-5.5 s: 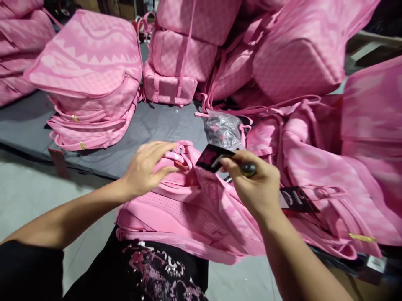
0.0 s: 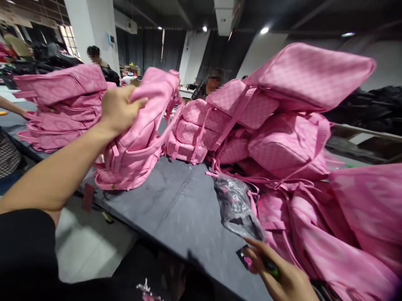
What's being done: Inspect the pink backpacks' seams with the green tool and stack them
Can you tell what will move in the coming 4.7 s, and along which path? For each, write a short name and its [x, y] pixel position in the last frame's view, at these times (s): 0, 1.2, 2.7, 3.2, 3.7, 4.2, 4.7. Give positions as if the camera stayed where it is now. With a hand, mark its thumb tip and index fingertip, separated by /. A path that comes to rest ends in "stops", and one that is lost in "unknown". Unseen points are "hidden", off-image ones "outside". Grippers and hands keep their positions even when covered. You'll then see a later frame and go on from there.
pink backpack: [144, 113] [168, 237] [175, 225] [174, 220] [173, 216] [173, 215] [179, 241]
green pen-shaped tool: [270, 266] [212, 270] [229, 258] [221, 257] [220, 246] [217, 241] [226, 248]
left hand: [143, 99]/[135, 103] [189, 242]/[196, 228] [194, 232]/[194, 236] [193, 237]/[193, 239] [194, 236]/[194, 237] [194, 236]/[193, 237] [186, 225]/[187, 218]
right hand: [249, 255]/[244, 244] [206, 263]/[206, 266] [222, 259]/[226, 246] [211, 247]/[213, 245] [209, 236]/[210, 238] [206, 234]/[209, 237] [212, 242]/[213, 243]

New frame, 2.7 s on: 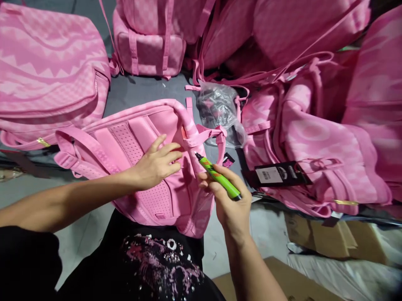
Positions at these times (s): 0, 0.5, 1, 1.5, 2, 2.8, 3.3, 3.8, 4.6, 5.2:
pink backpack: [151, 163] [149, 158] [146, 153] [147, 153] [160, 176] [185, 225] [185, 201] [184, 202] [182, 187] [175, 185]
green pen-shaped tool: [219, 177] [209, 178] [207, 167] [204, 163] [214, 167] [211, 225] [216, 197] [216, 182] [210, 177] [206, 177]
left hand: [176, 162]/[177, 165] [175, 167]/[176, 168] [177, 166]/[177, 166] [176, 165]/[175, 167] [165, 158]/[165, 150] [187, 161]/[223, 129] [188, 162]/[223, 145] [193, 152]/[217, 132] [191, 148]/[213, 128] [193, 147]/[211, 129]
right hand: [211, 181]/[215, 165] [197, 172]/[199, 170] [194, 162]/[195, 163] [189, 160]/[193, 162] [197, 166]/[199, 166] [196, 214]/[195, 212] [202, 195]/[198, 187] [201, 181]/[195, 174] [202, 174]/[194, 171] [198, 172]/[194, 169]

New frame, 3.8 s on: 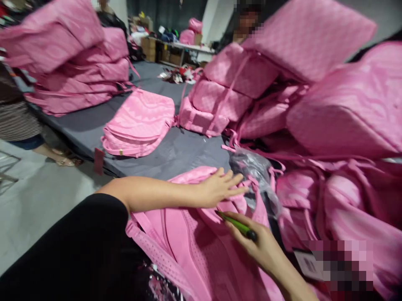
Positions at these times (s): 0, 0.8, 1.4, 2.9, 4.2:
pink backpack: [201, 238] [204, 221] [196, 217] [209, 228] [201, 210]
green pen-shaped tool: [239, 226] [233, 221] [229, 220] [217, 206] [263, 189]
left hand: [220, 194]/[245, 184] [219, 190]/[242, 180] [221, 190]/[240, 181] [200, 176]/[225, 165] [200, 172]/[226, 165]
right hand: [225, 218]/[219, 212] [226, 215]/[218, 210] [222, 211]/[218, 209] [211, 199]/[208, 192] [250, 186]/[253, 189]

